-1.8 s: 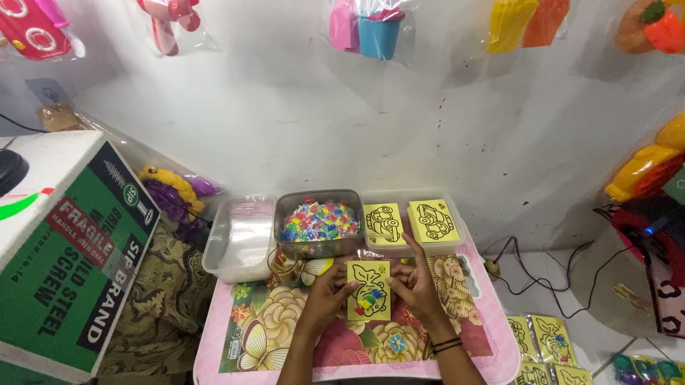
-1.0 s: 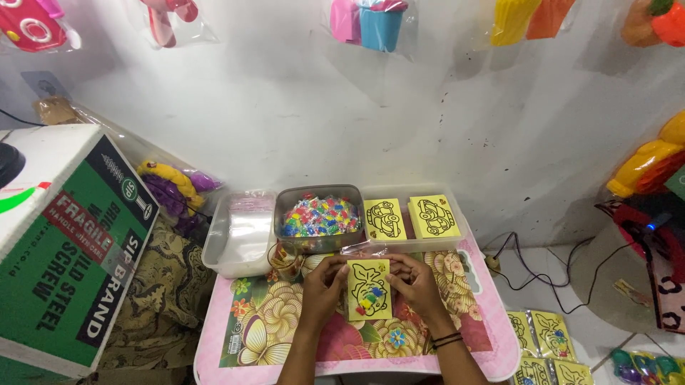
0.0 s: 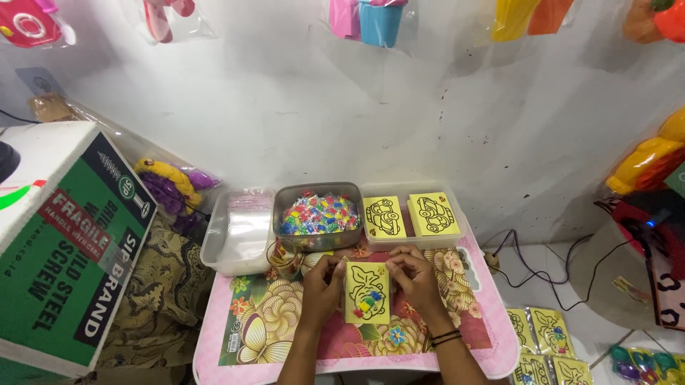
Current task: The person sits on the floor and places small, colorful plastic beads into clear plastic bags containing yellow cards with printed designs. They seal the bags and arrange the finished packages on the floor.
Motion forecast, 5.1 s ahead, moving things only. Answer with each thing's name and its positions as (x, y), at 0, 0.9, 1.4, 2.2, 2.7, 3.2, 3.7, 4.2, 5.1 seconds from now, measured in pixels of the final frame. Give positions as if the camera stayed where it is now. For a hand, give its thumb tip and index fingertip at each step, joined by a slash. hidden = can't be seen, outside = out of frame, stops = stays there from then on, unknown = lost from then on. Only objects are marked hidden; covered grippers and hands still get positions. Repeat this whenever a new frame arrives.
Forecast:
bagged yellow fish card with beads: (367, 292) (380, 293) (380, 293) (377, 293) (376, 291) (368, 288) (374, 289) (470, 323) outside
left hand: (343, 265)/(347, 267) (349, 278)/(355, 264) (351, 277)/(356, 266) (348, 275)/(348, 267) (349, 271)/(349, 276) (344, 266)/(346, 268) (337, 266)/(340, 272) (336, 260)/(338, 267) (327, 262)/(324, 266)
right hand: (388, 268)/(385, 270) (394, 262)/(389, 267) (394, 262)/(390, 267) (392, 262)/(388, 267) (390, 262)/(387, 267) (384, 272)/(384, 261) (389, 268)/(390, 267) (490, 305)/(489, 301) outside

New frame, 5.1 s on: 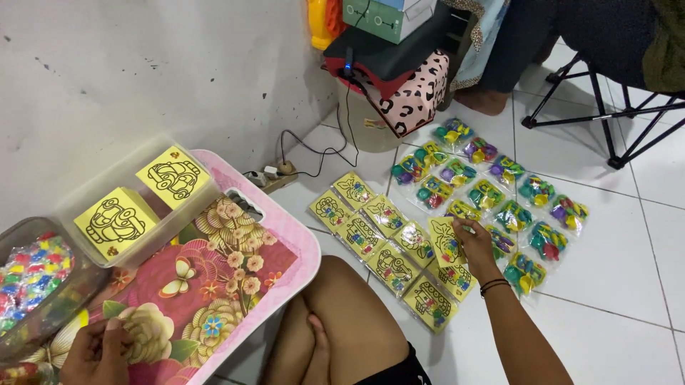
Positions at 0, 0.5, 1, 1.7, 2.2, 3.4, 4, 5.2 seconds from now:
bagged yellow fish card with beads: (449, 241) (445, 270) (434, 311) (428, 302) (429, 299) hidden hidden hidden
left hand: (113, 324)/(116, 329) (112, 325)/(116, 330) (116, 326)/(121, 332) (119, 322)/(123, 326) (123, 321)/(128, 325) (124, 327)/(130, 329) (35, 357)/(16, 358) outside
right hand: (457, 225)/(454, 221) (449, 251)/(450, 245) (433, 291)/(438, 293) (422, 326)/(419, 293) (422, 320)/(420, 291) (136, 307)/(138, 299) (136, 307)/(151, 298) (157, 283)/(169, 274)

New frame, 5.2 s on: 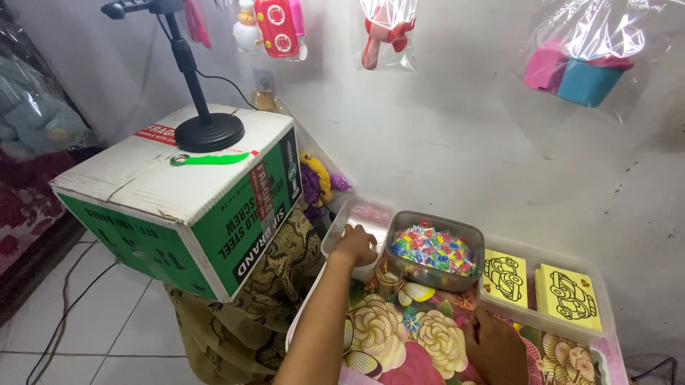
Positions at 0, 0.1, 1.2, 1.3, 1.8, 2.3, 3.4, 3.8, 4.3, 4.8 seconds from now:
clear plastic bag: hidden hidden (371, 236) (375, 250) (497, 340) (461, 335) (476, 320) (473, 323) (476, 324) (471, 320)
left hand: (371, 253)/(373, 247) (370, 252)/(372, 247) (364, 224)/(384, 211) (383, 219)/(405, 208) (457, 322)/(490, 315) (444, 329)/(469, 301) (454, 308)/(453, 309) (454, 310)/(455, 309) (457, 314)/(458, 312) (437, 288)/(433, 317)
right hand: (468, 326)/(479, 332) (467, 326)/(478, 332) (469, 329)/(469, 330) (469, 324)/(469, 323) (546, 331)/(498, 316) (504, 321)/(497, 328) (513, 322)/(506, 325) (505, 327)/(496, 316) (515, 324)/(493, 322) (515, 320)/(495, 305)

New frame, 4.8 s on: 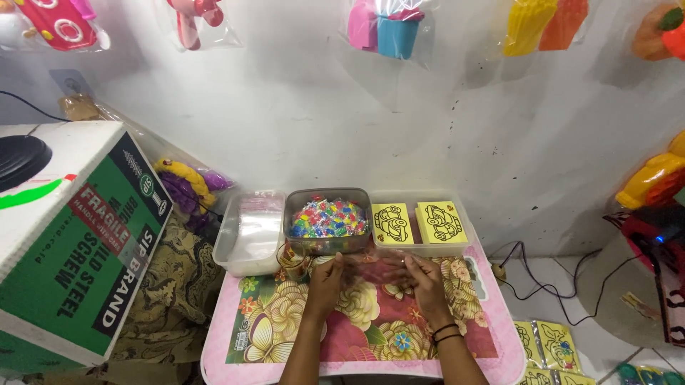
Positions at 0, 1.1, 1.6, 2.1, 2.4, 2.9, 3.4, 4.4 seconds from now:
clear plastic bag: (375, 272) (377, 270) (378, 270) (377, 269) (375, 266) (375, 265) (355, 259) (357, 262)
left hand: (340, 255)/(344, 282) (345, 254)/(348, 272) (349, 260)/(354, 266) (361, 273)/(361, 265) (359, 265)/(358, 276) (348, 261)/(354, 266) (335, 256)/(346, 269) (338, 258)/(346, 270)
right hand: (407, 258)/(390, 251) (409, 255)/(390, 257) (409, 254)/(398, 250) (404, 256)/(395, 251) (405, 257)/(397, 246) (421, 254)/(410, 246) (436, 241)/(433, 233) (449, 219)/(440, 215)

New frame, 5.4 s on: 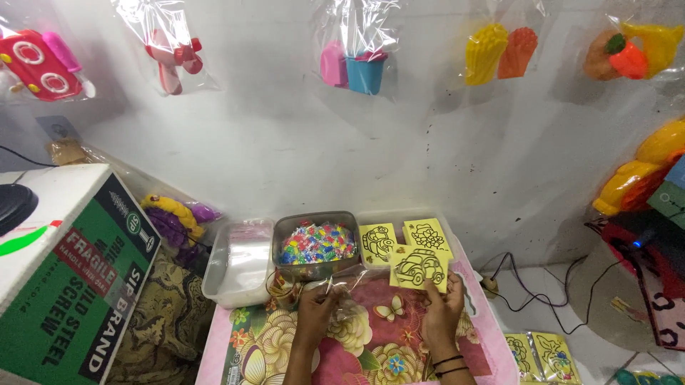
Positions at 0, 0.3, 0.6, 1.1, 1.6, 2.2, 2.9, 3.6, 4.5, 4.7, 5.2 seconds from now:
clear plastic bag: (342, 289) (342, 289) (344, 291) (355, 294) (362, 294) (365, 297) (362, 303) (364, 303) (363, 299) stops
yellow card with car drawing: (420, 268) (414, 272) (404, 278) (391, 281) (372, 289) (363, 296) (351, 304) (351, 304) (347, 301) stops
left hand: (339, 289)/(346, 294) (338, 288)/(344, 291) (339, 287)/(345, 292) (351, 301)/(349, 300) (348, 301)/(350, 296) (350, 303)/(347, 289) (350, 305)/(348, 288) (348, 299)/(347, 288) (339, 291)/(339, 281) stops
right hand: (428, 282)/(439, 269) (426, 283)/(435, 268) (417, 287)/(425, 271) (400, 286)/(405, 275) (396, 291)/(400, 278) (398, 298)/(393, 285) (389, 306)/(380, 302) (395, 296)/(384, 295) (407, 289)/(398, 272) (408, 291)/(407, 261) (422, 288)/(428, 266)

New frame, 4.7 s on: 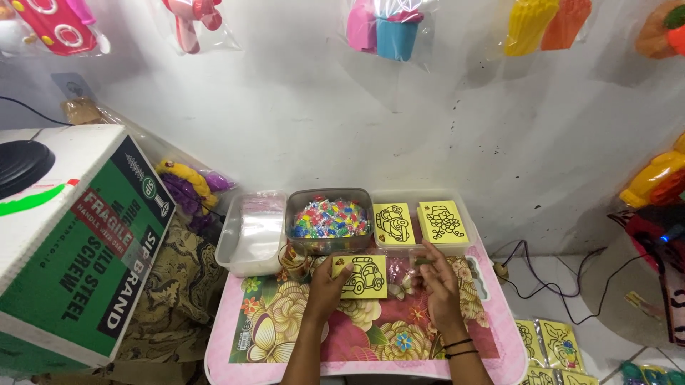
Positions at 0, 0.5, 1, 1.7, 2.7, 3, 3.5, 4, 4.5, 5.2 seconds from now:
clear plastic bag: (375, 276) (373, 274) (367, 278) (361, 279) (357, 280) (356, 280) (359, 273) (366, 271) stops
small packet of colorful beads: hidden hidden hidden hidden hidden hidden (331, 217) (369, 211) (436, 260) (417, 273)
right hand: (422, 271)/(423, 241) (436, 269)/(445, 247) (340, 238)/(331, 231) (320, 235)/(323, 244) (312, 228)/(325, 240) (318, 222)/(322, 224) (328, 218)/(327, 216) (372, 216)/(372, 211) (442, 267)/(443, 265) (418, 273)/(418, 269)

